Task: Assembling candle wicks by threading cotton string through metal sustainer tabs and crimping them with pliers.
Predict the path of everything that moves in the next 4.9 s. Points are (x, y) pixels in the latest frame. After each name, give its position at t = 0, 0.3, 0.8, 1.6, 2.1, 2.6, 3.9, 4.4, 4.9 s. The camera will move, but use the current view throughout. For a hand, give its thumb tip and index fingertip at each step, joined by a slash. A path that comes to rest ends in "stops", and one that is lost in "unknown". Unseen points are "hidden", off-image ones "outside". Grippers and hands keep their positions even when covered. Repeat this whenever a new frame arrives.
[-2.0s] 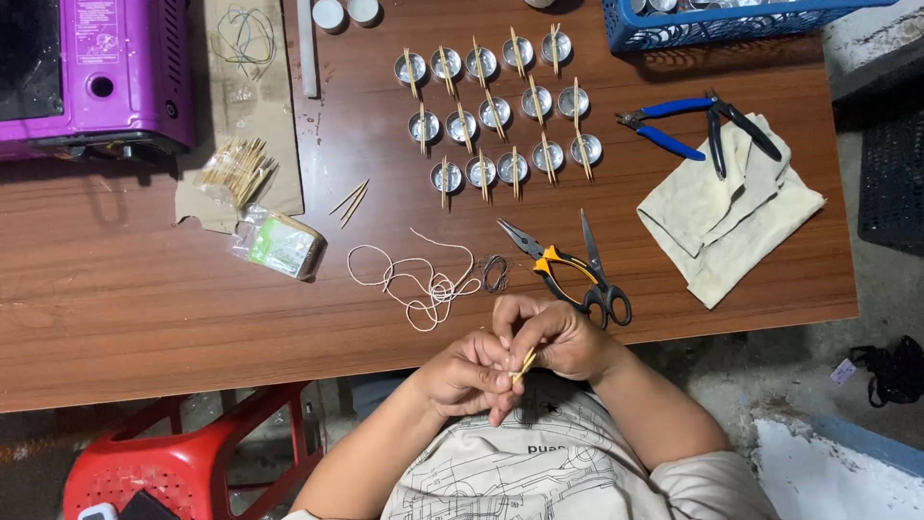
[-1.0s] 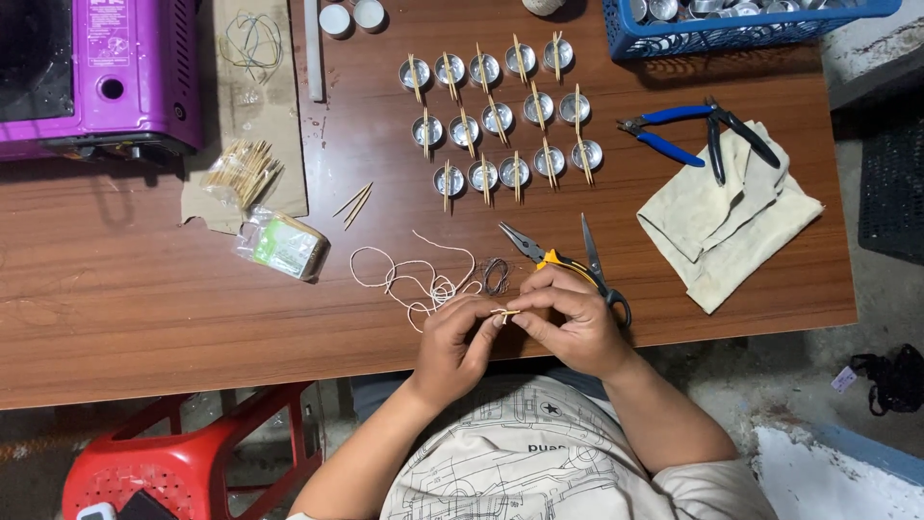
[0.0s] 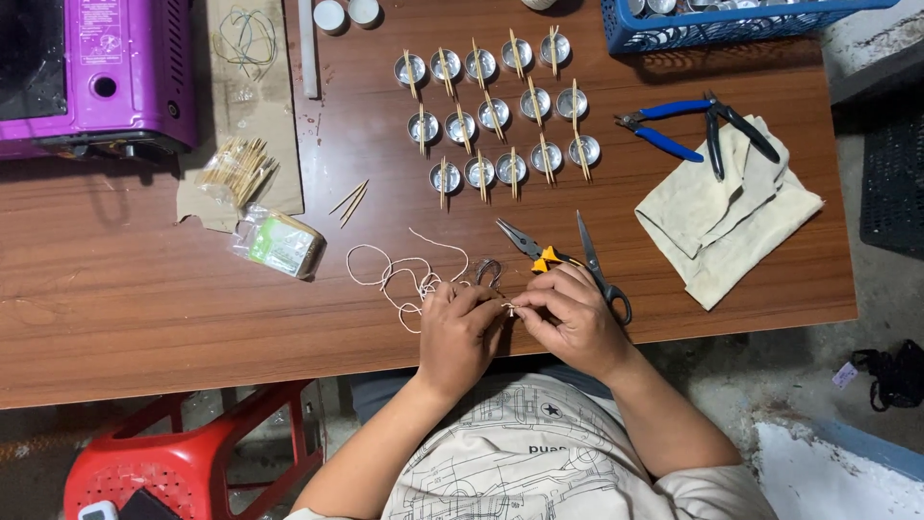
toothpick pair with wick: (510, 306) (506, 307) (505, 314) (503, 317) (494, 314) (498, 305) (469, 277) (474, 269) (473, 267)
left hand: (500, 312)/(505, 309) (499, 313)/(503, 313) (505, 318)/(505, 317) (504, 322)/(502, 323) (497, 314)/(499, 313) (501, 319)/(500, 312) (471, 280)/(471, 280) (474, 274)/(476, 275) (472, 273)/(473, 273)
right hand: (520, 305)/(515, 301) (528, 304)/(516, 295) (511, 313)/(509, 308) (514, 315)/(508, 311) (507, 324)/(505, 298) (500, 317)/(498, 295) outside outside outside

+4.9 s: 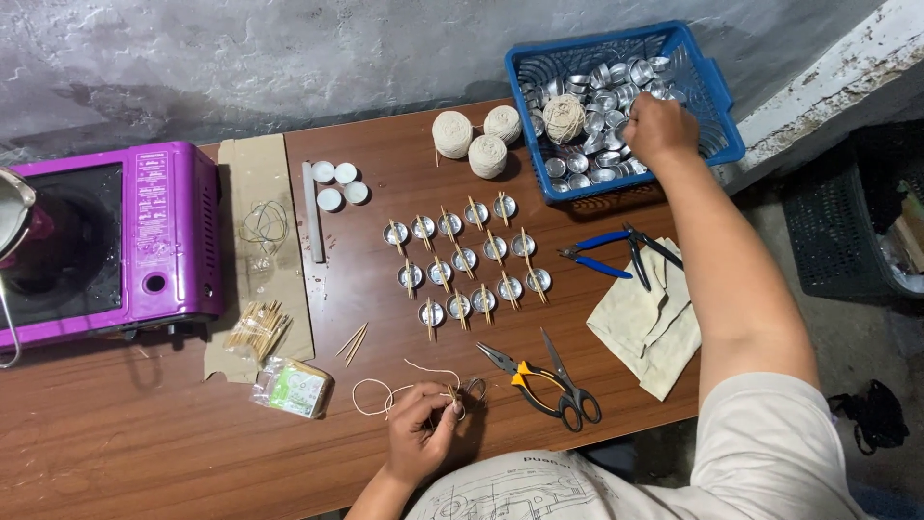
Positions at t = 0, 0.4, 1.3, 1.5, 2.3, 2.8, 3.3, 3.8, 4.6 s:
toothpick pair with wick: (455, 397) (456, 398) (451, 397) (447, 398) (433, 404) (369, 246) stops
aluminium tealight cup: hidden (637, 113) (471, 189) (375, 231) (369, 242) stops
left hand: (454, 403)/(456, 402) (455, 405)/(457, 406) (453, 404)/(455, 404) (453, 405)/(453, 404) (442, 404)/(443, 402) (375, 258)/(377, 263) (373, 251)/(366, 257) (372, 249)/(359, 256) (354, 362)/(349, 353)
right hand: (632, 127)/(637, 125) (638, 113)/(636, 104) (480, 191)/(472, 185) (381, 232)/(371, 216) (421, 240)/(412, 228) (605, 315)/(607, 299) (566, 334)/(566, 320) (558, 337)/(557, 324) (539, 352)/(536, 342)

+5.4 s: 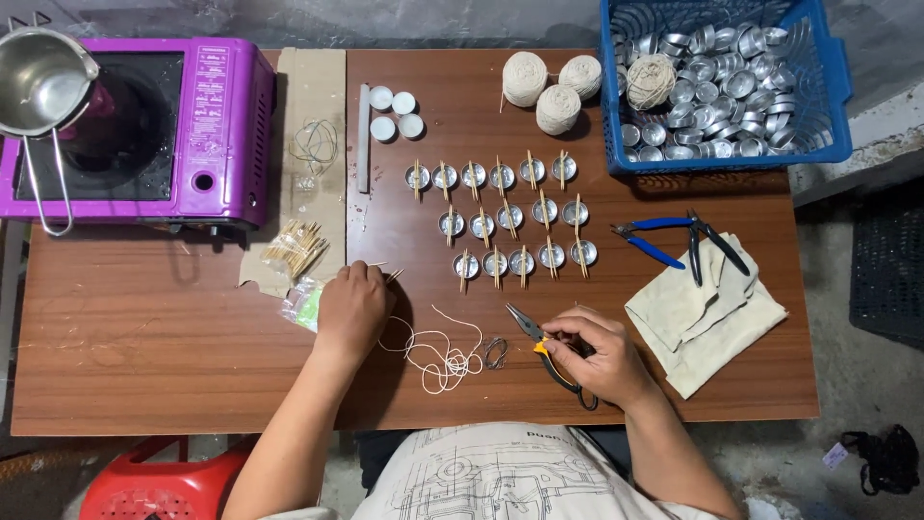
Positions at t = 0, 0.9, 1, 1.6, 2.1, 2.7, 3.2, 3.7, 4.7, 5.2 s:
pair of wooden toothpicks: (393, 276) (484, 320) (495, 336) (487, 347) (488, 351) (413, 315) (452, 334) (464, 350) (462, 343) (460, 339)
loose white cotton string: (439, 357) (439, 357) (439, 357) (439, 357) (439, 357) (446, 363) (444, 369) (409, 344) (406, 341) (402, 340)
left hand: (384, 296)/(370, 288) (472, 334)/(474, 332) (493, 348)/(493, 339) (489, 358)/(484, 347) (494, 361)/(484, 348) (420, 330)/(415, 313) (453, 354)/(451, 338) (469, 368)/(469, 359) (460, 359)/(468, 348) (461, 352)/(467, 343)
right hand: (545, 338)/(542, 328) (508, 351)/(505, 331) (502, 342)/(495, 326) (492, 343)/(488, 347) (492, 338)/(490, 349) (459, 330)/(462, 325) (468, 327)/(466, 327) (480, 325)/(472, 326) (473, 333)/(462, 339) (477, 325)/(464, 320)

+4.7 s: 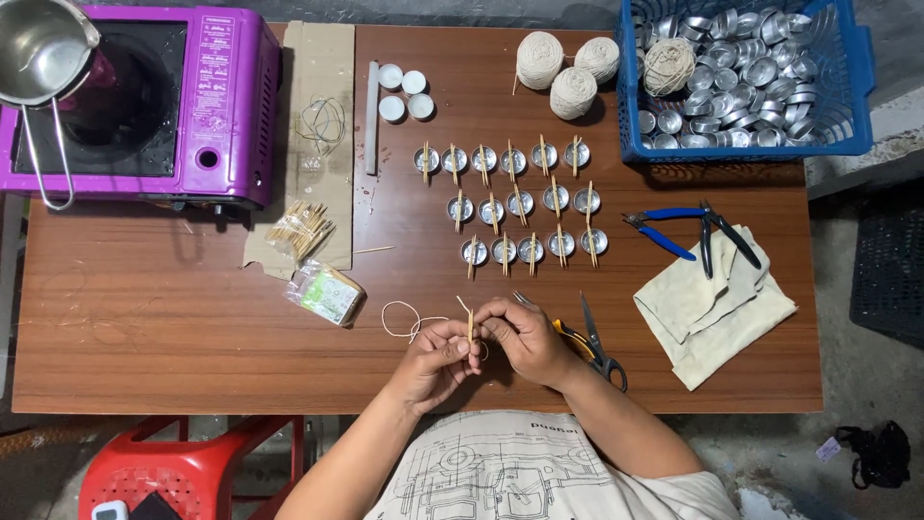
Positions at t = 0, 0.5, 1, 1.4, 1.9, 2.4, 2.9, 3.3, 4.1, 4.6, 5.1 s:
loose white cotton string: (419, 324) (415, 322) (465, 353) (409, 322) (469, 351) (468, 353) (469, 353) (470, 353) (412, 321) stops
left hand: (468, 344)/(476, 333) (469, 337)/(475, 329) (471, 329)/(470, 318) (474, 334)/(476, 324) (466, 327)/(460, 316) (472, 329)/(470, 312) (471, 327)/(473, 314) (470, 329)/(471, 313) (478, 337)/(484, 326) (488, 340)/(487, 323) (483, 333)/(487, 327)
right hand: (483, 318)/(472, 324) (488, 310)/(474, 305) (482, 323)/(485, 312) (477, 329)/(467, 324) (475, 328)/(468, 323) (473, 327)/(470, 304) (485, 314)/(476, 310) (490, 314)/(477, 310) (490, 314)/(477, 317) stops

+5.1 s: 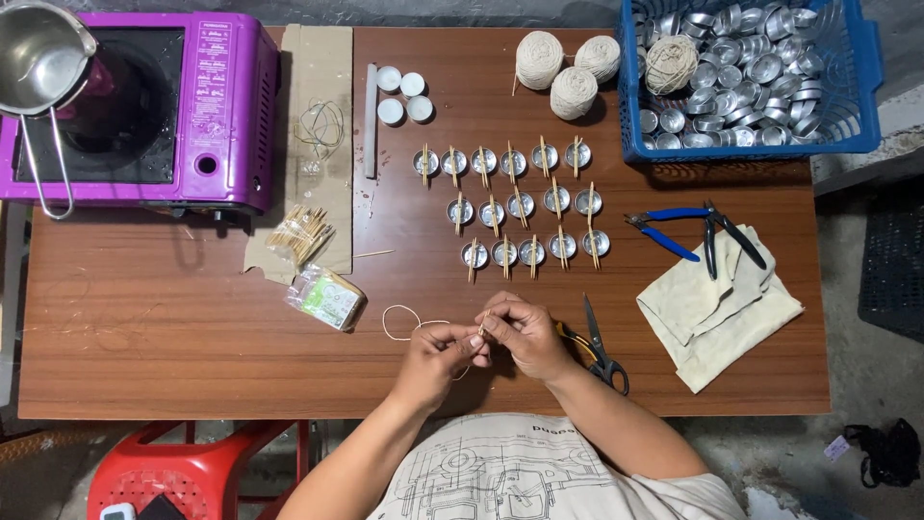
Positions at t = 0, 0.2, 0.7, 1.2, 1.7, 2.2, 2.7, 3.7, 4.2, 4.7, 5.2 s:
pair of wooden toothpicks: (482, 329) (484, 328) (473, 318) (472, 319) (458, 312) (457, 310) (460, 311) (451, 310) (454, 317) stops
loose white cotton string: (411, 325) (413, 327) (411, 325) (412, 325) (466, 352) (478, 353) (480, 355) (475, 354) stops
black-handled scissors: (599, 351) (599, 351) (599, 351) (599, 351) (601, 350) (603, 350) (609, 354) (535, 374) (510, 370) stops
left hand: (483, 336)/(487, 329) (481, 340)/(488, 335) (468, 330)/(474, 326) (469, 329)/(474, 327) (456, 323)/(462, 320) (454, 324)/(458, 319) (457, 325)/(463, 323) (447, 324)/(436, 320) (451, 328)/(436, 327) stops
right hand: (485, 315)/(481, 325) (485, 317)/(483, 330) (479, 326)/(471, 311) (481, 321)/(471, 317) (550, 326)/(542, 302) (612, 368)/(616, 346) (614, 382)/(625, 352) (542, 413)/(525, 388) (529, 401)/(504, 391) (526, 397)/(500, 390) (522, 396)/(501, 390)

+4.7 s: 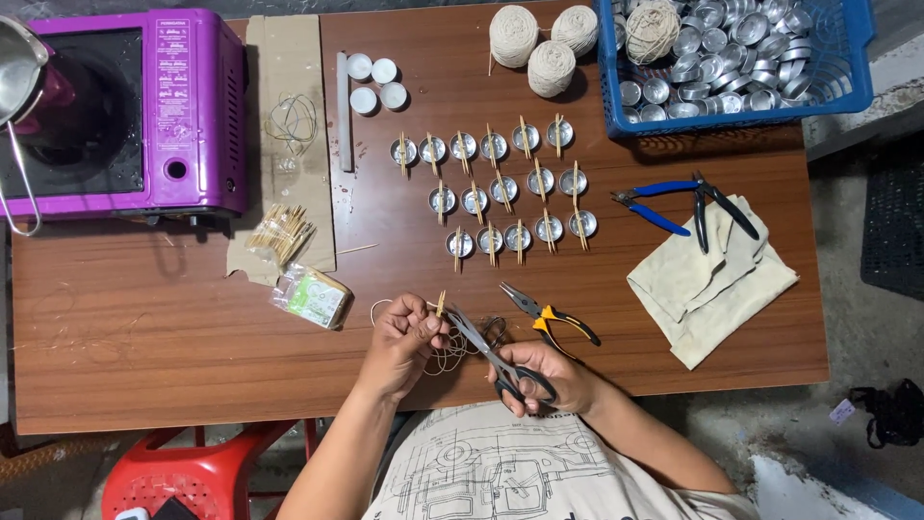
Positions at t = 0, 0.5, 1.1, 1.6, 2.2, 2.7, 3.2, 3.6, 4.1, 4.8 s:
pair of wooden toothpicks: (440, 306) (443, 308) (442, 306) (449, 305) (451, 307) (455, 308) (452, 312) (463, 325) (466, 329) (489, 341)
black-handled scissors: (494, 357) (493, 357) (491, 353) (583, 298) (613, 305) (606, 299) stops
small coil of dark wire: (496, 330) (496, 330) (496, 330) (496, 330) (496, 330) (496, 330) (501, 334) (493, 330) (489, 336) (490, 355)
left hand: (438, 317)/(423, 317) (440, 320)/(425, 320) (439, 319)/(424, 319) (441, 314)/(427, 311) (444, 318)/(433, 313) (447, 320)/(434, 314) (447, 324)/(434, 317) (474, 336)/(457, 328) (472, 341)/(458, 330) (490, 353)/(474, 347)
right hand: (516, 382)/(491, 376) (512, 382)/(493, 376) (500, 381)/(494, 378) (592, 332)/(592, 301) (627, 334)/(622, 311) (595, 330)/(590, 314) (518, 321)/(524, 322) (514, 321)/(518, 321) (516, 324)/(520, 328) (530, 317)/(525, 323)

